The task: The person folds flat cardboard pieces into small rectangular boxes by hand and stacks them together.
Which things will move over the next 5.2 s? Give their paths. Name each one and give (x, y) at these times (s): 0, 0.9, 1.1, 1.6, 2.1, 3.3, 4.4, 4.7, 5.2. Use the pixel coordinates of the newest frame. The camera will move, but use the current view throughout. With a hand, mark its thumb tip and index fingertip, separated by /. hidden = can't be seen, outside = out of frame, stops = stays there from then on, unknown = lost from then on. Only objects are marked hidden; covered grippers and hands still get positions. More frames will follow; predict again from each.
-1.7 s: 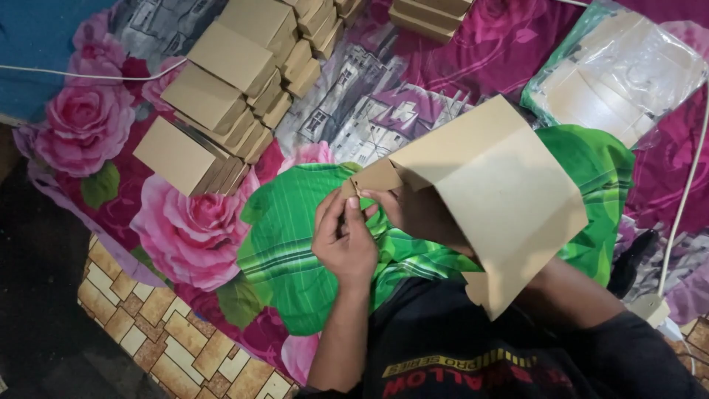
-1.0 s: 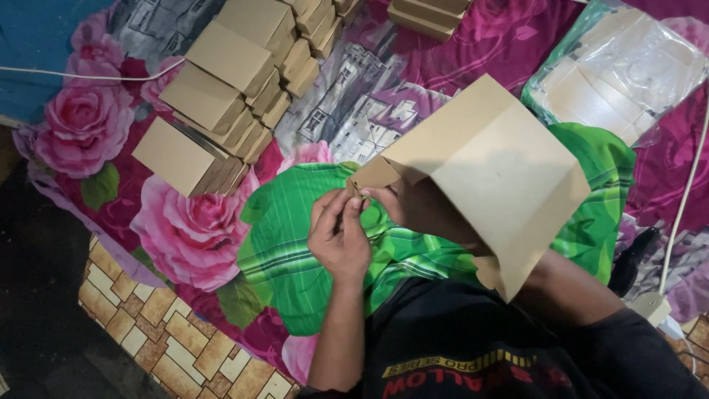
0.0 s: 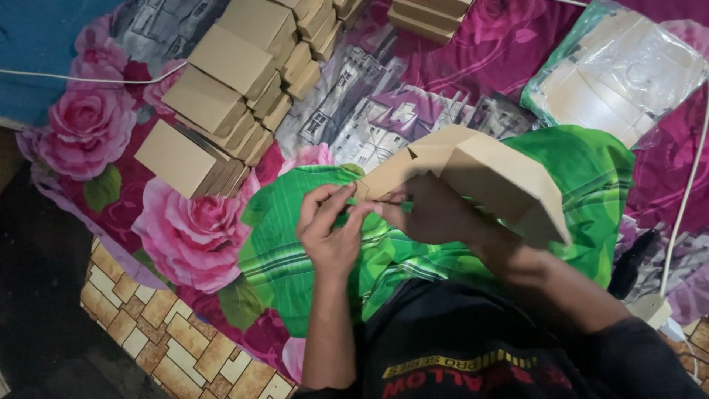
brown cardboard box: (471, 168) (456, 166) (457, 153) (444, 160) (410, 181) (434, 182) (432, 199) (430, 201) (426, 206)
left hand: (370, 199)/(349, 185) (378, 201)/(379, 189) (384, 199)/(384, 188) (379, 174)/(382, 161) (389, 125)/(395, 127) (399, 165)/(401, 155) (414, 184)/(431, 158) (412, 176)/(436, 165) (394, 158)/(399, 154)
right hand: (365, 208)/(369, 212) (386, 194)/(386, 211) (381, 187)/(383, 204) (400, 188)/(395, 187) (418, 149)/(410, 136) (480, 137)/(509, 95) (423, 171)/(417, 176) (419, 171)/(418, 169) (407, 170)/(404, 172)

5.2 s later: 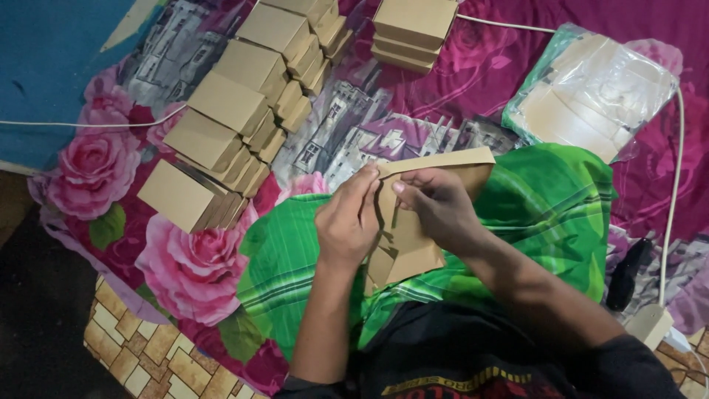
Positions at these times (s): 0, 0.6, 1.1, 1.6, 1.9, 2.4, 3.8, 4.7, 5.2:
brown cardboard box: (410, 222) (407, 219) (405, 223) (399, 218) (395, 213) (393, 214) (400, 165) (411, 170) (409, 172)
left hand: (375, 179)/(379, 174) (384, 191)/(379, 189) (374, 186)/(378, 180) (374, 193)/(376, 183) (373, 193)/(376, 187) (372, 192)/(372, 186) (374, 192)/(372, 183) (369, 196)/(370, 191) (379, 199)/(370, 191)
right hand: (390, 189)/(389, 191) (388, 186)/(387, 192) (386, 187)/(390, 188) (383, 188)/(383, 188) (366, 186)/(370, 181) (364, 186)/(367, 191) (375, 190)/(377, 194) (379, 200)/(385, 205) (387, 198)/(391, 203)

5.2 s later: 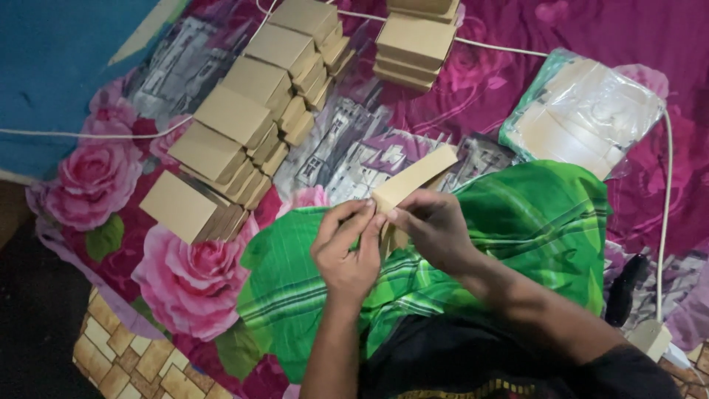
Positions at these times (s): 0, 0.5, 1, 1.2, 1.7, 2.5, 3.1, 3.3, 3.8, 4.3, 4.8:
brown cardboard box: (410, 186) (404, 183) (394, 206) (393, 207) (400, 209) (409, 159) (400, 200) (393, 203) (384, 190) (413, 195) (397, 165)
left hand: (381, 212)/(373, 204) (373, 210)/(366, 197) (379, 193)/(381, 173) (387, 189)/(386, 173) (388, 189)/(386, 169) (372, 182)/(349, 164) (325, 181)/(313, 153) (316, 178)/(306, 151) (325, 183)/(295, 156) (380, 191)/(381, 183) (358, 208)/(361, 188)
right hand: (388, 211)/(392, 216) (391, 217)/(394, 231) (396, 196)/(394, 202) (399, 197)/(391, 189) (397, 180)/(389, 174) (383, 207)/(377, 202) (429, 185)/(473, 133) (418, 236)/(426, 156) (428, 248)/(433, 187) (447, 220)/(441, 167) (422, 209)/(422, 186)

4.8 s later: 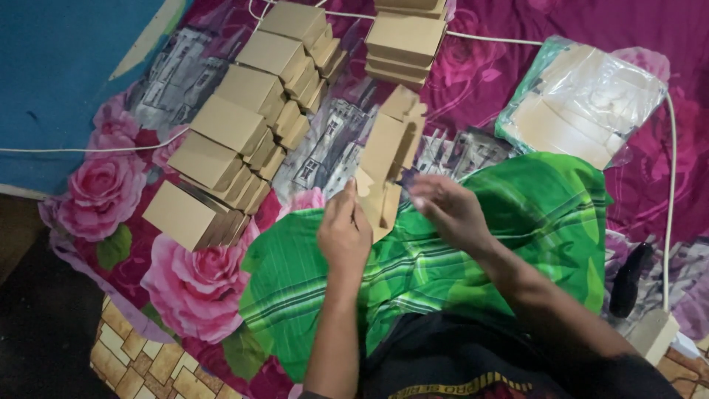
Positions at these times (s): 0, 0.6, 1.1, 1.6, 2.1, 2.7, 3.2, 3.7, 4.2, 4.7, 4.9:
brown cardboard box: (388, 157) (406, 166) (410, 167) (430, 172) (414, 174) (420, 191) (410, 206) (429, 209) (433, 182) (411, 184) (404, 183)
left hand: (352, 202)/(354, 182) (375, 206)/(374, 193) (391, 208)/(381, 194) (377, 200)/(375, 185) (361, 199)/(365, 202) (370, 213)/(368, 209) (371, 224)/(373, 219) (390, 232)/(382, 208) (383, 206)/(383, 198) (361, 182)/(365, 185) (359, 182)/(362, 186)
right hand: (414, 199)/(414, 176) (406, 180)/(405, 176) (398, 183)/(406, 184) (392, 216)/(384, 190) (393, 295)/(381, 230) (431, 246)/(414, 219) (422, 231)/(405, 213) (453, 222)/(455, 203) (458, 196)/(452, 173) (422, 204)/(414, 190) (405, 218)/(402, 199)

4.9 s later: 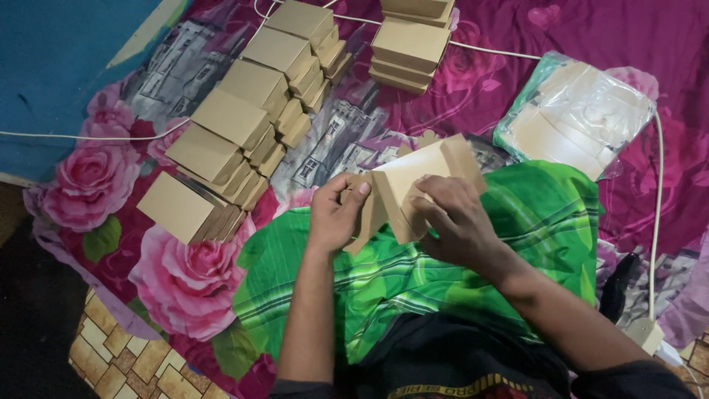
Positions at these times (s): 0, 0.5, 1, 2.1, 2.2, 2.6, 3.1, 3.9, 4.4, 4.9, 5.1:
brown cardboard box: (412, 186) (393, 150) (419, 185) (426, 170) (425, 166) (417, 167) (424, 181) (418, 175) (418, 173) (426, 172) (427, 172)
left hand: (367, 183)/(370, 188) (362, 191)/(362, 192) (384, 215)/(386, 213) (382, 196)/(377, 178) (377, 194)/(373, 182) (378, 201)/(377, 200) (385, 207)/(385, 206) (392, 208)/(392, 205) (390, 207)/(390, 203) (394, 216)/(396, 212) (390, 211)/(399, 208)
right hand: (412, 221)/(410, 202) (467, 203)/(473, 197) (391, 203)/(389, 203) (396, 204)/(388, 201) (400, 209)/(404, 212) (401, 202)/(381, 196) (405, 214)/(388, 213) (407, 211)/(387, 210) (407, 209)/(390, 211) (402, 215)/(398, 220) (407, 211)/(398, 209)

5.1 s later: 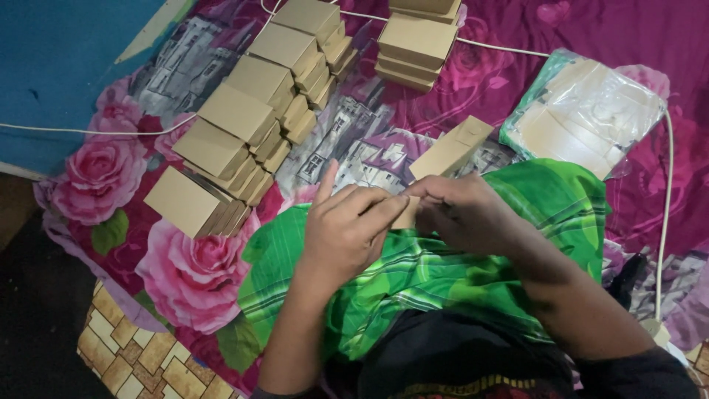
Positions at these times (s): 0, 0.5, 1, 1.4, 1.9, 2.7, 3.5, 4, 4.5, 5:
brown cardboard box: (434, 166) (429, 172) (427, 180) (419, 181) (420, 189) (373, 193) (367, 181) (379, 169) (415, 157) (412, 181)
left hand: (396, 206)/(405, 203) (389, 209)/(401, 209) (409, 238)/(404, 221) (406, 236)/(404, 224) (406, 244)/(404, 228) (383, 226)/(366, 214) (363, 229)/(348, 205) (415, 236)/(414, 212) (386, 197)/(378, 180) (350, 178)/(345, 171)
right hand: (413, 206)/(404, 204) (414, 221)/(413, 216) (416, 229)/(408, 230) (405, 232)/(405, 228) (420, 231)/(404, 237) (395, 227)/(395, 215) (440, 192)/(442, 174) (411, 252)/(407, 201) (446, 190)/(441, 176) (448, 177)/(453, 172)

